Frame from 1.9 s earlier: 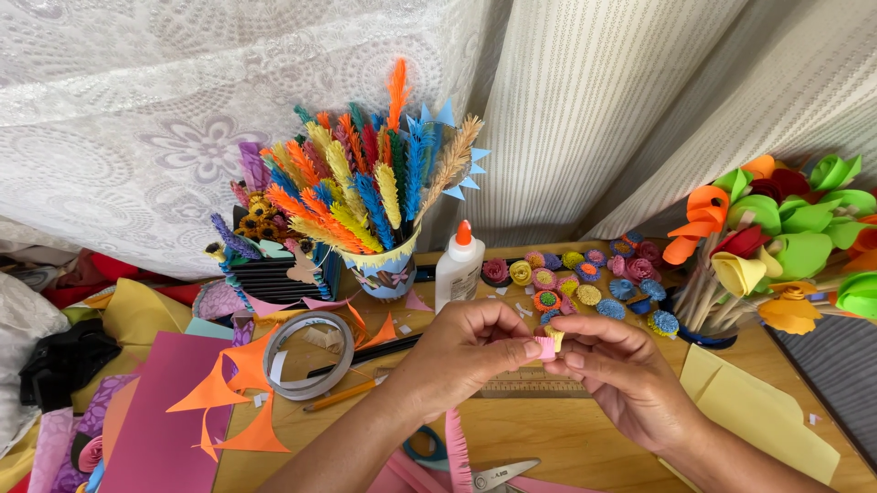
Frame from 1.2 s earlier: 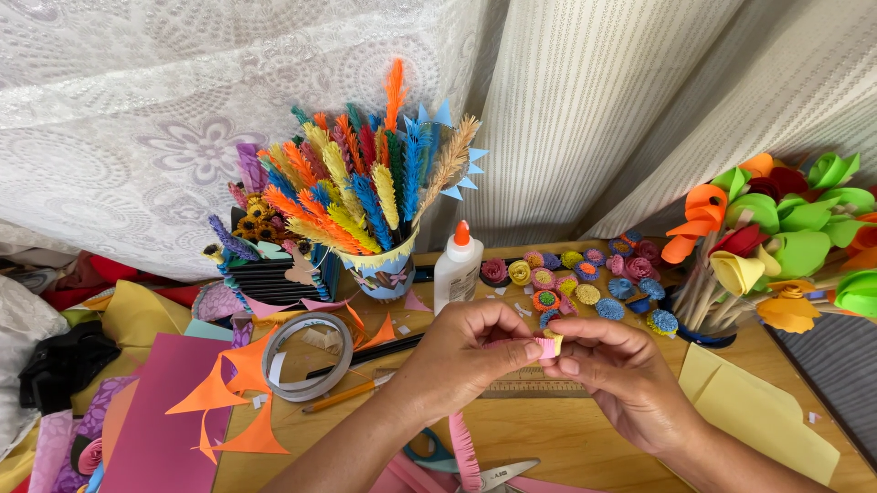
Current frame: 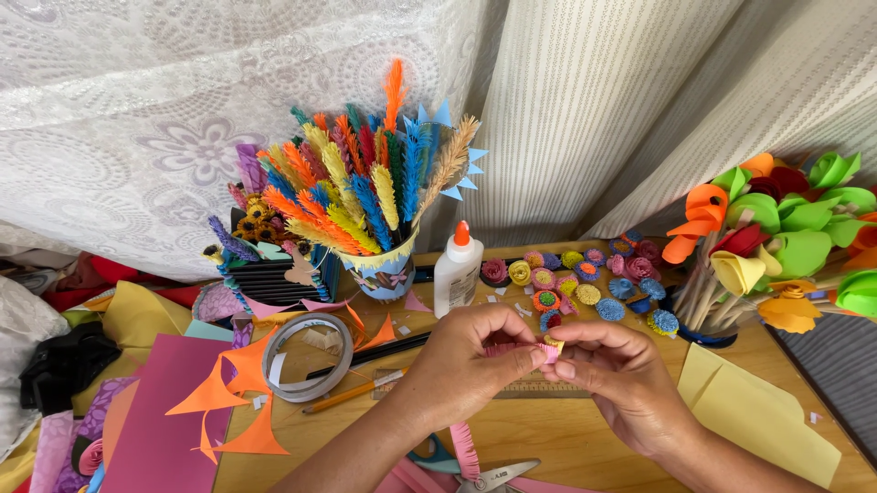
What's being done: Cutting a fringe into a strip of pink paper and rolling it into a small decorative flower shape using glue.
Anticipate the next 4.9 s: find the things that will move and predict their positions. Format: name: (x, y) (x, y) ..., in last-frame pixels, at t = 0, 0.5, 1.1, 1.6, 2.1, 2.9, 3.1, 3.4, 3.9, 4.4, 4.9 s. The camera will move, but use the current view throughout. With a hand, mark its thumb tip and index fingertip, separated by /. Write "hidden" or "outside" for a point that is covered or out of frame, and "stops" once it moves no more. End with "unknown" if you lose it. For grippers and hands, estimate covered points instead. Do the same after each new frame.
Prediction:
left hand: (550, 353)/(539, 357) (548, 356)/(541, 355) (546, 356)/(534, 357) (547, 356)/(532, 362) (546, 359)/(539, 348) (546, 358)/(541, 325) (547, 361)/(544, 327) (551, 363)/(545, 327) (553, 362)/(546, 330) (552, 366)/(553, 347) (551, 361)/(553, 355)
right hand: (558, 374)/(554, 335) (561, 369)/(555, 335) (561, 369)/(555, 332) (560, 371)/(550, 332) (561, 369)/(551, 331) (567, 371)/(555, 334) (569, 372)/(557, 334) (570, 373)/(562, 334) (570, 372)/(587, 348) (573, 375)/(574, 357) (569, 362)/(571, 355)

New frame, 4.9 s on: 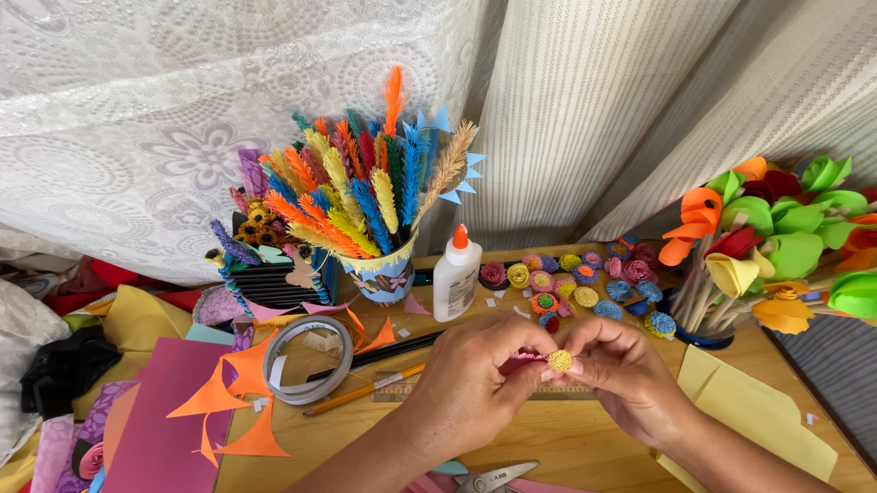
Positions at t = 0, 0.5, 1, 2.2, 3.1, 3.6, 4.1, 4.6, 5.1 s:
pink fringed paper strip with yellow rolled center: (555, 360) (550, 351) (559, 360) (566, 360) (563, 369) (563, 354) stops
left hand: (550, 365)/(552, 358) (546, 360)/(540, 353) (551, 362)/(533, 369) (553, 358)/(560, 358) (574, 383)/(547, 338) (558, 364)/(544, 317) (561, 367)/(547, 322) (562, 368)/(545, 335) (559, 363)/(544, 339)
right hand: (568, 366)/(570, 359) (562, 381)/(554, 346) (566, 392)/(550, 352) (573, 374)/(554, 348) (579, 388)/(557, 366) (574, 366)/(554, 352) (581, 376)/(560, 364) (582, 369)/(561, 361) (577, 364)/(560, 366)

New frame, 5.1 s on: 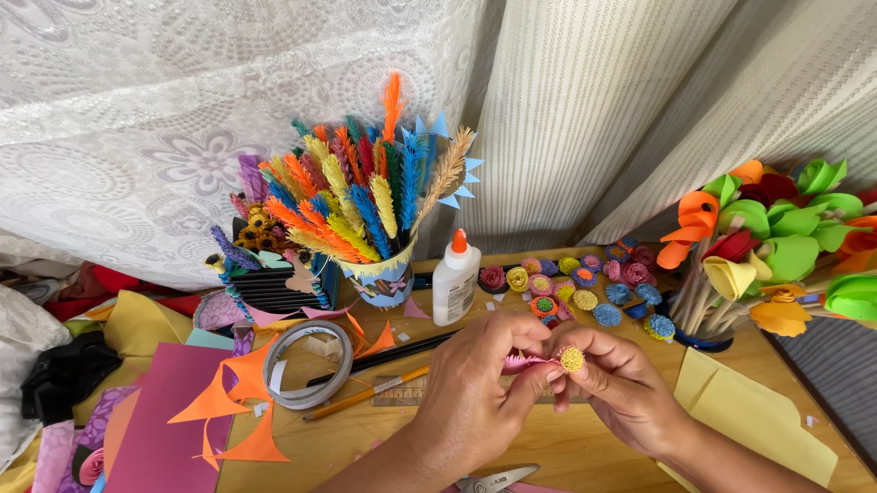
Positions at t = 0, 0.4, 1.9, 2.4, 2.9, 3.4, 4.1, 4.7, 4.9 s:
pink fringed paper strip with yellow rolled center: (566, 360) (565, 362) (532, 347) (543, 371) (553, 371) (560, 373) (565, 376) (573, 387) (565, 374)
left hand: (556, 366)/(541, 342) (559, 366)/(541, 345) (545, 362)/(540, 343) (559, 389)/(540, 337) (562, 371)/(534, 313) (567, 371)/(538, 319) (567, 373)/(541, 325) (569, 390)/(560, 318) (571, 383)/(548, 311)
right hand: (575, 366)/(558, 369) (574, 368)/(555, 368) (538, 396)/(536, 336) (547, 388)/(543, 358) (553, 376)/(552, 352) (559, 381)/(557, 353) (559, 391)/(558, 356) (566, 407)/(562, 374) (560, 406)/(559, 353)

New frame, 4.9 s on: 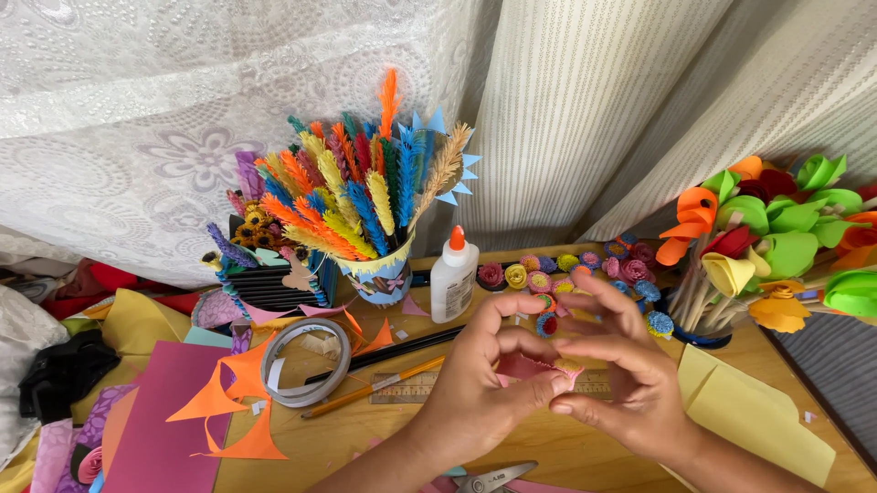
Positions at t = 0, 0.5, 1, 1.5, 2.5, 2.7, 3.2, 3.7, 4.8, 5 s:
left hand: (570, 381)/(548, 309) (570, 380)/(540, 313) (566, 370)/(537, 298) (568, 370)/(540, 308) (572, 381)/(543, 317) (570, 378)/(537, 317) (565, 367)/(535, 297) (570, 375)/(542, 310) (574, 382)/(551, 320) (567, 372)/(538, 312)
right hand: (560, 405)/(559, 352) (564, 378)/(559, 352) (563, 374)/(562, 345) (564, 387)/(564, 351) (559, 398)/(567, 347) (561, 381)/(564, 350) (566, 369)/(564, 344) (570, 390)/(573, 358) (568, 401)/(568, 361) (559, 394)/(570, 343)

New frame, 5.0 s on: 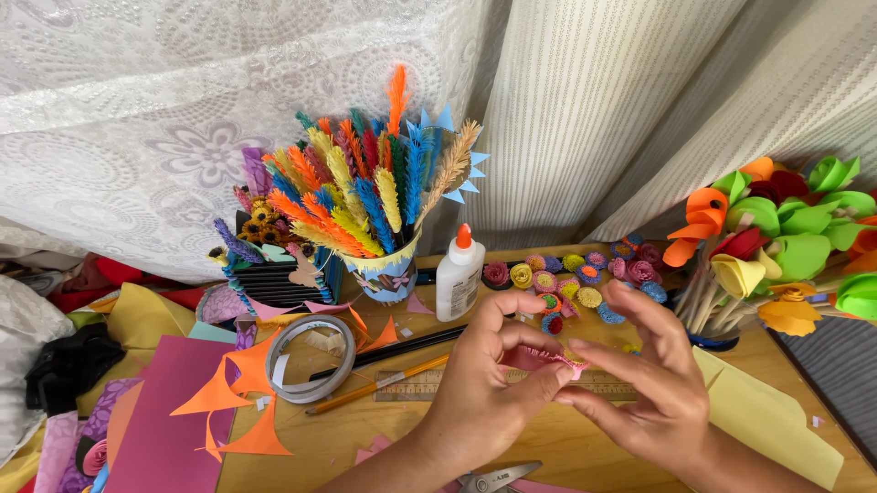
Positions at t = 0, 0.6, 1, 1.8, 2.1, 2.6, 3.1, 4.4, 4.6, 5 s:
pink fringed paper strip with yellow rolled center: (565, 364) (564, 356) (576, 368) (593, 399) (595, 395) (581, 375) (564, 365) (586, 379) (583, 374) (568, 366)
left hand: (575, 371)/(546, 310) (556, 360)/(542, 296) (566, 365)/(547, 306) (582, 398)/(571, 333) (580, 393)/(579, 336) (571, 376)/(556, 315) (575, 373)/(550, 314) (576, 384)/(569, 327) (574, 384)/(563, 320) (581, 380)/(549, 312)
right hand: (566, 394)/(578, 342) (573, 370)/(575, 338) (578, 383)/(583, 350) (588, 424)/(591, 379) (600, 422)/(594, 385) (580, 400)/(579, 359) (572, 374)/(573, 348) (587, 403)/(576, 362) (577, 398)/(572, 355) (579, 382)/(581, 347)

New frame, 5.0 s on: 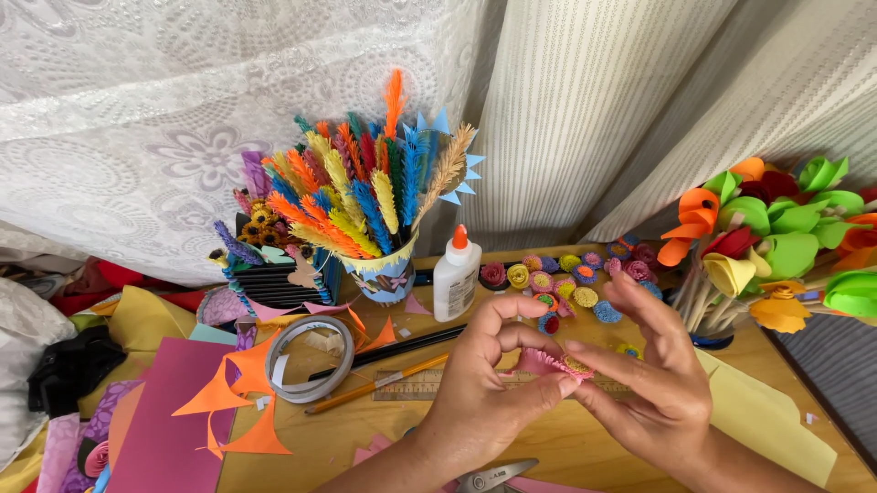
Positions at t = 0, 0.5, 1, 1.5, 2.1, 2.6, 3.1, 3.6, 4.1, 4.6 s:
pink fringed paper strip with yellow rolled center: (562, 366) (562, 367) (568, 372) (580, 382) (561, 374) (564, 370) (569, 376) (583, 384) (556, 365) (558, 363)
left hand: (575, 380)/(544, 313) (572, 373)/(543, 299) (561, 368)/(544, 303) (573, 384)/(554, 309) (579, 389)/(549, 311) (565, 376)/(547, 302) (568, 377)/(546, 307) (578, 391)/(556, 311) (573, 385)/(544, 308) (573, 379)/(542, 306)
right hand: (573, 382)/(575, 347) (571, 376)/(571, 350) (571, 386)/(571, 354) (575, 403)/(573, 363) (574, 389)/(577, 362) (572, 382)/(570, 351) (567, 393)/(567, 360) (579, 406)/(578, 368) (564, 391)/(566, 346) (569, 380)/(568, 346)

